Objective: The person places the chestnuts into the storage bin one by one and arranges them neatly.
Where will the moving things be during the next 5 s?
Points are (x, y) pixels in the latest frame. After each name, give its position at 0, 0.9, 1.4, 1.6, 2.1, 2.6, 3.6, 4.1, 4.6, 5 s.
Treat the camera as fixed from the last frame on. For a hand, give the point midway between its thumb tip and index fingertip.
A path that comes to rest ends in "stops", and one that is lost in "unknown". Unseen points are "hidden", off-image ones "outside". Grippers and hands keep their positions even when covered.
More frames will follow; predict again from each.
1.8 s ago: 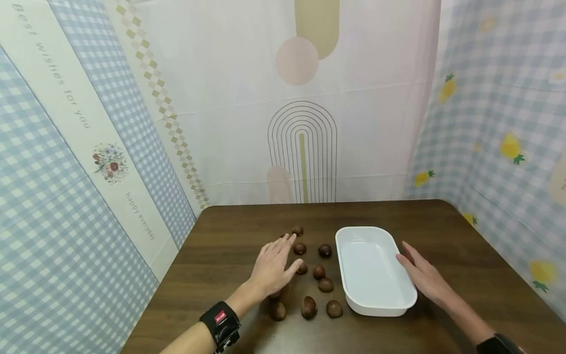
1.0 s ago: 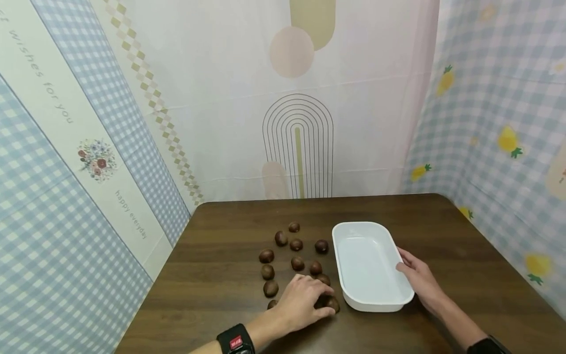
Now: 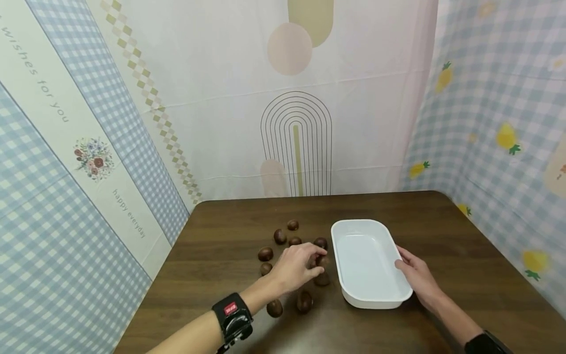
brown chestnut: (324, 261) (381, 279) (390, 290) stops
brown chestnut: (304, 302) (304, 302) (304, 302) (304, 302) (304, 302) (304, 302) (305, 299) (303, 289) (325, 258) (349, 255)
left hand: (328, 261) (384, 278) (391, 289) (393, 290) (356, 253) (303, 265) (308, 298) (307, 287) (329, 256) (352, 254)

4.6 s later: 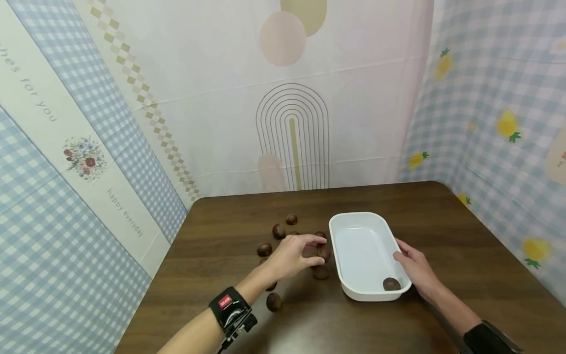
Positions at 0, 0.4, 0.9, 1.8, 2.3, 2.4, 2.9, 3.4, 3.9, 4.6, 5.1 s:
brown chestnut: (324, 253) (349, 249) (374, 259) (386, 269) stops
left hand: (328, 250) (352, 248) (378, 258) (389, 264) (346, 236) (333, 234) (291, 254) (275, 269) (273, 275) stops

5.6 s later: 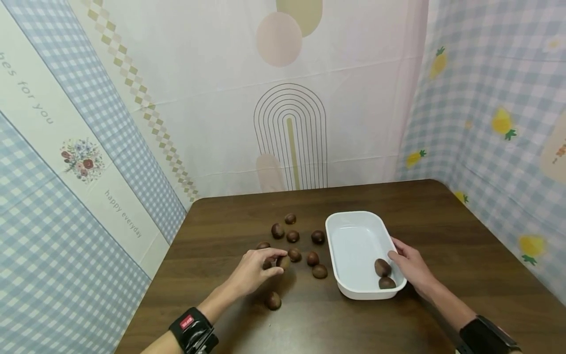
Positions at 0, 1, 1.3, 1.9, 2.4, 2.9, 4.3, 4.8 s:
brown chestnut: (283, 262) (336, 247) (351, 247) (371, 249) (376, 253) stops
left hand: (288, 261) (340, 246) (355, 246) (375, 248) (380, 252) (378, 248) (266, 238) (267, 245)

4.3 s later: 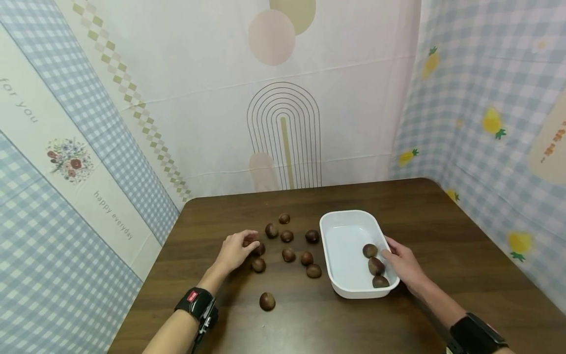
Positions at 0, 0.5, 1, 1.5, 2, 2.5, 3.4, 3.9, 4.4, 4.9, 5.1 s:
brown chestnut: (258, 249) (258, 248) (258, 248) (259, 244) (263, 231) (281, 223) (331, 223) (348, 228) (364, 235) stops
left hand: (260, 237) (262, 245) (261, 246) (261, 241) (267, 231) (284, 221) (333, 221) (351, 226) (366, 233) stops

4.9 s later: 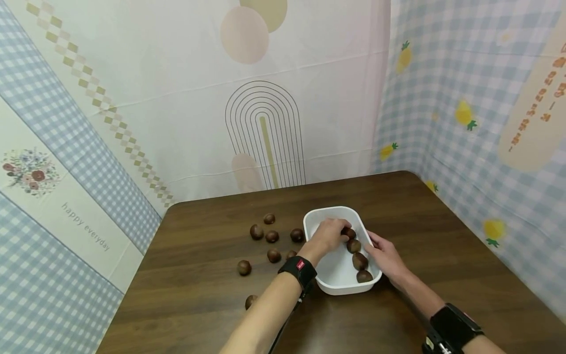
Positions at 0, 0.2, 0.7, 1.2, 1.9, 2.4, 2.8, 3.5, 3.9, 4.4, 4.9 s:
brown chestnut: (256, 232) (256, 232) (256, 232) (256, 232) (256, 232) (257, 232) (257, 232) (256, 221) (273, 207) (310, 199) (337, 212)
left hand: (351, 231) (351, 230) (323, 208) (267, 208) (258, 224) (261, 228) (261, 229) (261, 219) (278, 206) (314, 199) (340, 211)

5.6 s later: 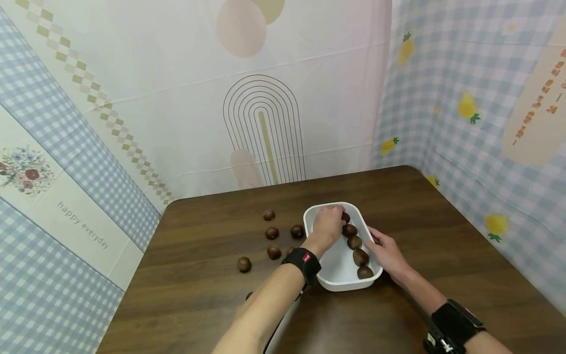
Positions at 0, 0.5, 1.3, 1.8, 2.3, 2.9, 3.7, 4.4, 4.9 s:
brown chestnut: (244, 265) (244, 265) (244, 265) (244, 265) (244, 265) (245, 266) (253, 246) (312, 238) (346, 264)
left hand: (347, 217) (344, 216) (315, 201) (261, 225) (249, 252) (247, 263) (257, 246) (315, 237) (349, 263)

